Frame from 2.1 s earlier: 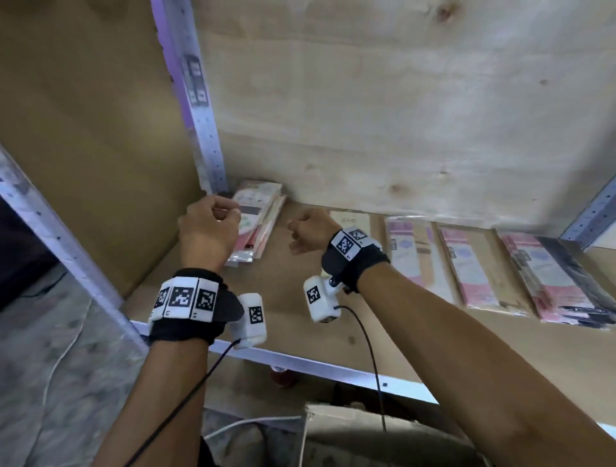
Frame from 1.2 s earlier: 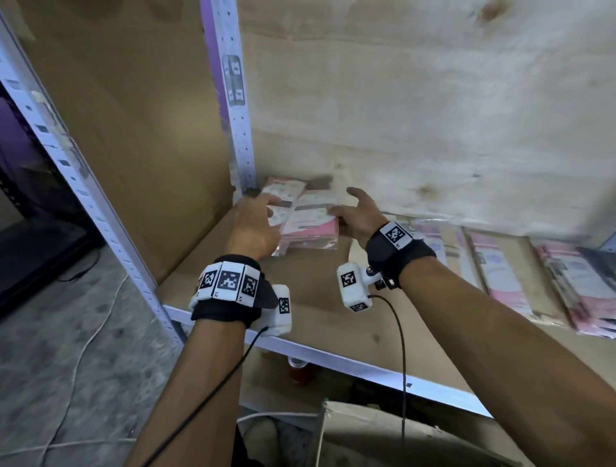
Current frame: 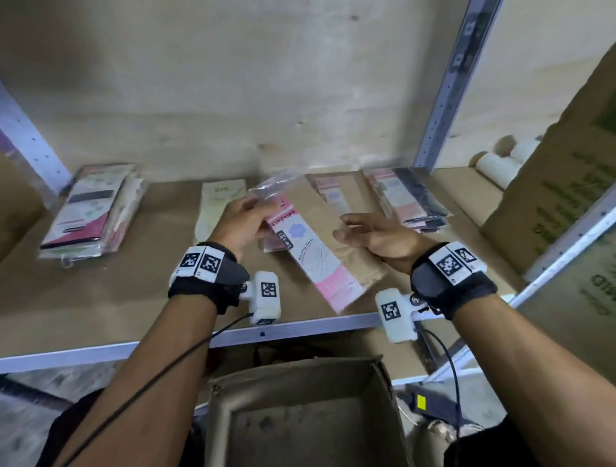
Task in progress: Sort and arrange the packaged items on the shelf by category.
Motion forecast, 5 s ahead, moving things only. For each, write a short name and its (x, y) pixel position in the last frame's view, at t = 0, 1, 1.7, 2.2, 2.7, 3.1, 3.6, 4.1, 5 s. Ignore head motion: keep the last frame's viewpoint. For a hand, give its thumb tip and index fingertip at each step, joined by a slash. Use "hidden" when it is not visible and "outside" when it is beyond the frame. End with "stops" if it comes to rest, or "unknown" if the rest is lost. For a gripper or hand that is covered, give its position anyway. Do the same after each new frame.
pink-label beige stocking packet: (316, 241) (310, 255) (315, 219) (310, 215) (347, 183) (352, 204) (347, 203) stops
left hand: (280, 202)/(280, 204) (246, 191)/(246, 219) (223, 176)/(256, 208) (303, 241)/(302, 234) (345, 206)/(330, 198) (351, 222)/(329, 204) (349, 223)/(324, 205) (322, 197)/(302, 198) (21, 210)/(27, 215)
right hand: (336, 237)/(331, 235) (335, 243)/(324, 237) (343, 219)/(339, 215) (333, 251)/(325, 220) (377, 208)/(378, 199) (383, 222)/(387, 211) (385, 222)/(386, 213) (373, 215)/(367, 211) (102, 212)/(115, 222)

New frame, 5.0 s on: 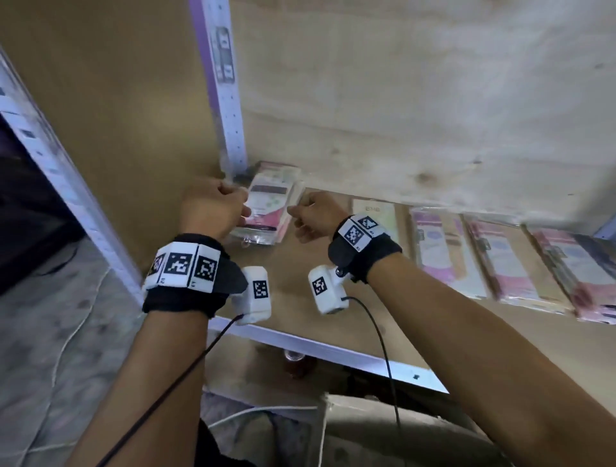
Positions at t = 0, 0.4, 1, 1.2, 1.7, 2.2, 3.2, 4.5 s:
pink-label black stocking packet: (267, 197) (271, 199) (356, 193) (401, 204) (462, 280) (455, 311) (481, 291) (573, 258)
left hand: (243, 193)/(247, 199) (233, 197)/(235, 206) (331, 217)/(326, 211) (392, 226)/(393, 216) (474, 276)/(462, 276) (436, 225)/(423, 241) (439, 210)/(445, 246) (594, 269)/(572, 257)
right hand: (288, 208)/(298, 219) (263, 220)/(282, 219) (402, 168)/(390, 184) (499, 162)/(485, 192) (504, 305)/(485, 290) (525, 329)/(505, 312) (551, 316)/(536, 303) outside

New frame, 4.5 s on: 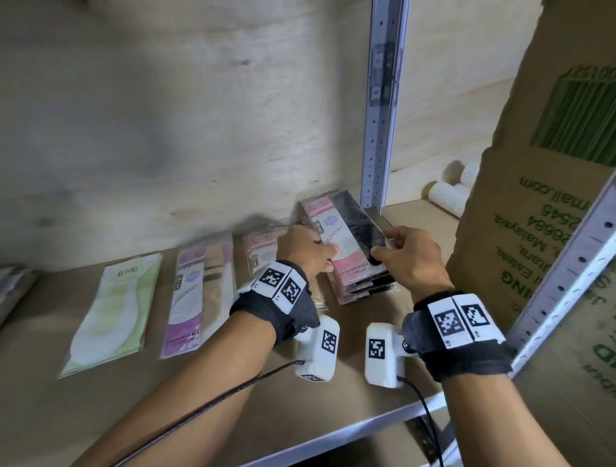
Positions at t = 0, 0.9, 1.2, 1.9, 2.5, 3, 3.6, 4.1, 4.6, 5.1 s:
green packet of beige foot socks: outside outside outside outside outside outside outside outside (143, 272) (219, 329)
left hand: (337, 249)/(325, 242) (313, 228)/(304, 245) (273, 224)/(271, 248) (280, 242)/(260, 251) (192, 215)/(195, 227) outside outside outside (79, 297)/(78, 310) (159, 284)/(167, 280)
right hand: (375, 245)/(381, 228) (388, 229)/(399, 213) (307, 256)/(298, 240) (297, 284)/(299, 252) (295, 271)/(283, 262) (79, 331)/(67, 339) outside outside (113, 219)/(137, 253) (232, 328)/(239, 347)

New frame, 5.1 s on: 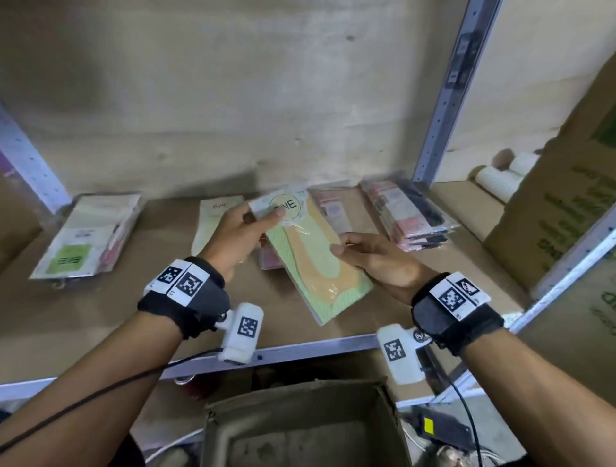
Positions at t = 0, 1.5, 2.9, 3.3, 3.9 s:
green packet of beige foot socks: (310, 253) (231, 212) (207, 225) stops
left hand: (282, 210)/(280, 210) (204, 235)/(207, 230) (166, 231)/(162, 231) (42, 239)/(49, 240) (21, 260)/(25, 258)
right hand: (333, 249)/(339, 261) (245, 231)/(251, 226) (222, 229)/(232, 214) (132, 242)/(136, 245) (105, 254)/(139, 241)

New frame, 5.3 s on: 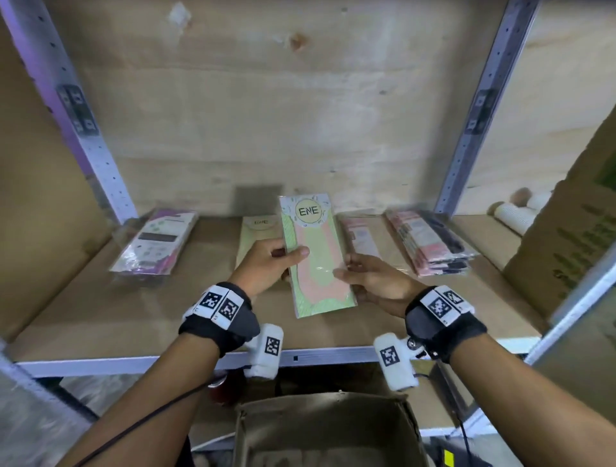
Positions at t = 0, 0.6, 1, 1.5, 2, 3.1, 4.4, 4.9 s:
green packet of pink foot socks: (317, 255) (311, 279) (312, 280) (268, 226) (257, 235) stops
purple-label stocking packet: (156, 241) (156, 241) (156, 241) (156, 241) (156, 241) (156, 241) (172, 234) (243, 193)
left hand: (306, 249)/(308, 248) (276, 219)/(277, 236) (280, 219)/(282, 233) (256, 245)/(253, 248) (242, 255)/(242, 248) (234, 245)/(232, 238) (123, 262)/(129, 243) (212, 203)/(201, 220)
right hand: (334, 272)/(336, 277) (338, 279)/(332, 285) (339, 283)/(334, 285) (284, 242)/(286, 241) (269, 246)/(282, 244) (275, 247)/(284, 240) (185, 238)/(192, 229) (284, 154)/(259, 187)

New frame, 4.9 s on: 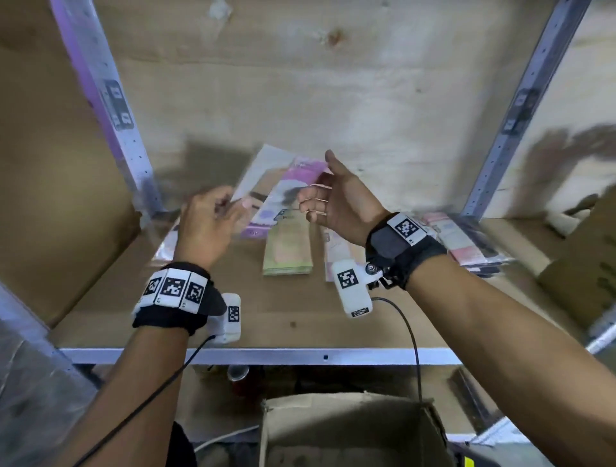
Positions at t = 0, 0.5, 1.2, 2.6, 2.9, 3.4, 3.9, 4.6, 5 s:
purple-label stocking packet: (278, 191) (342, 228) (351, 270) (354, 289) (357, 288) (355, 277) (373, 247) (347, 233) (349, 243)
left hand: (250, 200)/(238, 216) (334, 227)/(333, 233) (320, 226)/(320, 232) (320, 219)/(320, 221) (308, 215)/(308, 238) (308, 237)/(320, 220) (367, 242)/(368, 255) (347, 249)/(337, 243) (344, 252)/(328, 247)
right hand: (325, 152)/(299, 185) (362, 259)/(363, 256) (396, 280)/(386, 275) (370, 268)/(359, 254) (372, 269)/(363, 253) (373, 261)/(366, 248) (390, 238)/(395, 238) (364, 262)/(372, 235) (367, 266)/(373, 246)

